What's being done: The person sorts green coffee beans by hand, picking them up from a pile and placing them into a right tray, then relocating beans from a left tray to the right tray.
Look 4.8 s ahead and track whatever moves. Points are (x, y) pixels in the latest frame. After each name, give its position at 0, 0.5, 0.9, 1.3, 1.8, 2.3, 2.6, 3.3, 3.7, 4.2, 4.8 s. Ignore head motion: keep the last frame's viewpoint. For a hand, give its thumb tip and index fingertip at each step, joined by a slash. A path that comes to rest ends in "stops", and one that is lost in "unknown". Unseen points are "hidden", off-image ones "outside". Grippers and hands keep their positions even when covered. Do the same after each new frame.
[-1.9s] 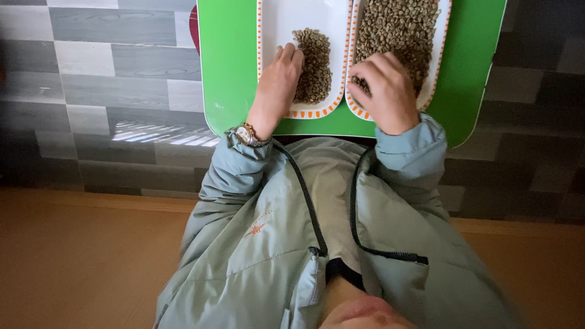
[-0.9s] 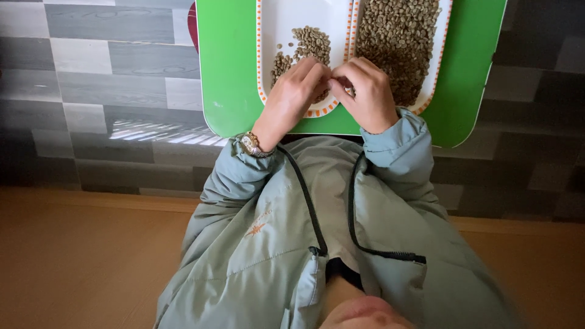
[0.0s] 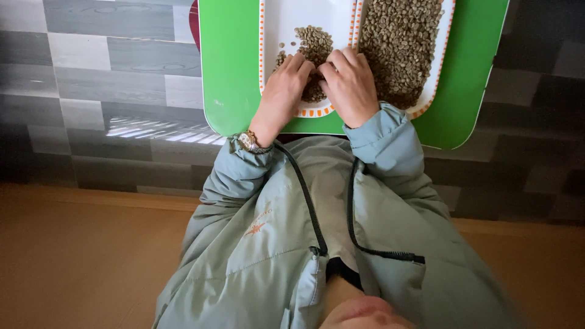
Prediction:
left hand: (307, 80)/(311, 70) (309, 79)/(310, 75) (324, 86)/(324, 86) (363, 90)/(373, 80) (369, 89)/(373, 81) (363, 83)/(369, 70) (321, 70)/(322, 63) (314, 74)/(314, 71) stops
right hand: (325, 78)/(325, 72) (327, 74)/(325, 73) (345, 76)/(344, 74) (406, 77)/(420, 68) (396, 76)/(402, 66) (386, 94)/(391, 88) (388, 70)/(388, 60) (369, 86)/(366, 85) (372, 60)/(366, 47) (374, 47)/(373, 22) (336, 85)/(358, 32)

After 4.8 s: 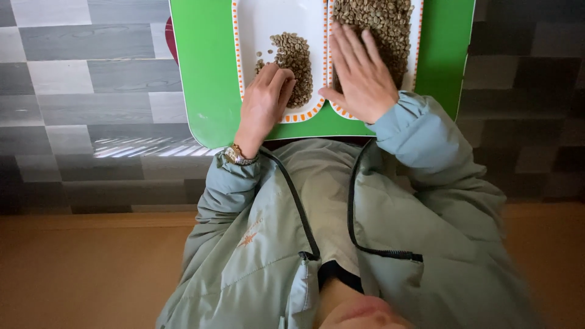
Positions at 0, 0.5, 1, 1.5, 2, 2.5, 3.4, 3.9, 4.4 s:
large heap of green coffee beans: (375, 42) (375, 41) (366, 47) (369, 50) (365, 51) (369, 53) (364, 55) (369, 56) (369, 56)
right hand: (318, 90)/(334, 35) (310, 84)/(325, 24) (356, 78)/(361, 49) (366, 91)/(360, 79) (366, 61)/(365, 39) (384, 99)/(388, 97) (395, 33)/(392, 16) (432, 44)/(447, 32) (425, 44)/(427, 41)

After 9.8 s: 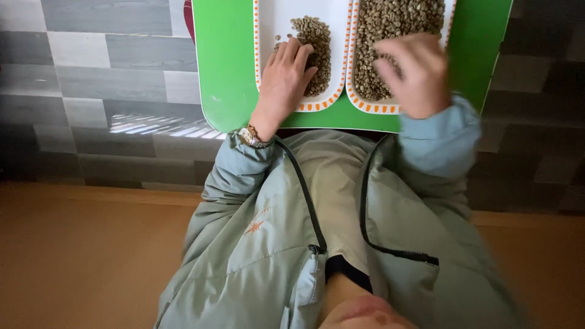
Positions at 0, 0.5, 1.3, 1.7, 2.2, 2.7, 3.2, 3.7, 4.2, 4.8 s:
small heap of green coffee beans: (313, 55) (308, 53) (296, 60) (296, 60) (296, 60) (296, 60) (311, 51) (314, 48) (303, 46) (303, 46)
left hand: (312, 70)/(310, 50) (310, 61)/(310, 58) (327, 62)/(323, 55) (327, 64)/(324, 56) (325, 80)/(327, 67) (335, 83)/(335, 74) (316, 44)/(311, 25) (318, 37)/(315, 33) (345, 77)/(339, 81) (344, 75)/(336, 80)
right hand: (383, 56)/(385, 48) (333, 74)/(333, 74) (334, 75)/(332, 71) (337, 78)/(334, 74) (336, 75)/(333, 70) (342, 79)/(342, 75) (374, 68)/(373, 66) (370, 69)/(370, 67) (350, 74)/(352, 77) (363, 72)/(361, 77)

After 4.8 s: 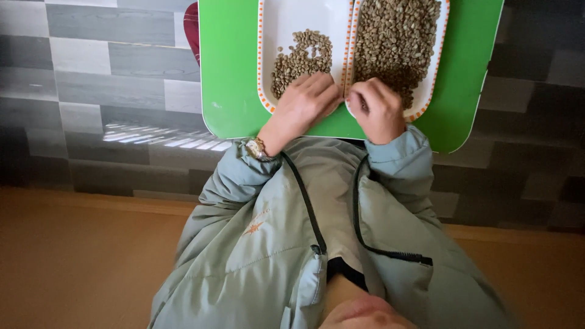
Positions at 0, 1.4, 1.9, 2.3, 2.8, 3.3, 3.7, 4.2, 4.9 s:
left hand: (339, 92)/(331, 95) (307, 75)/(307, 73) (308, 80)/(306, 71) (308, 83)/(306, 73) (306, 81)/(304, 76) (305, 79)/(303, 75) stops
right hand: (356, 90)/(353, 94) (316, 73)/(319, 70) (317, 76)/(321, 76) (365, 70)/(367, 68) (314, 81)/(316, 63) (311, 72)/(318, 74) (374, 71)/(379, 60) (313, 73)/(314, 63) (349, 74)/(357, 55)

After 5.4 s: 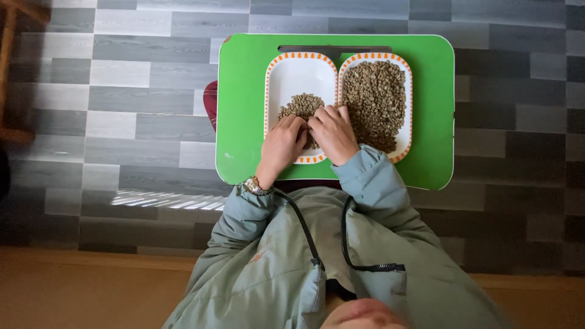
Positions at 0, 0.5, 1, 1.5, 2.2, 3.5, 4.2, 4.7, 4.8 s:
right hand: (309, 129)/(314, 125) (357, 126)/(361, 119) (311, 131)/(312, 123) (343, 125)/(343, 123) (312, 129)/(314, 120) (310, 128)/(314, 126) (324, 128)/(326, 126) (319, 130)/(317, 116) (311, 133)/(311, 119)

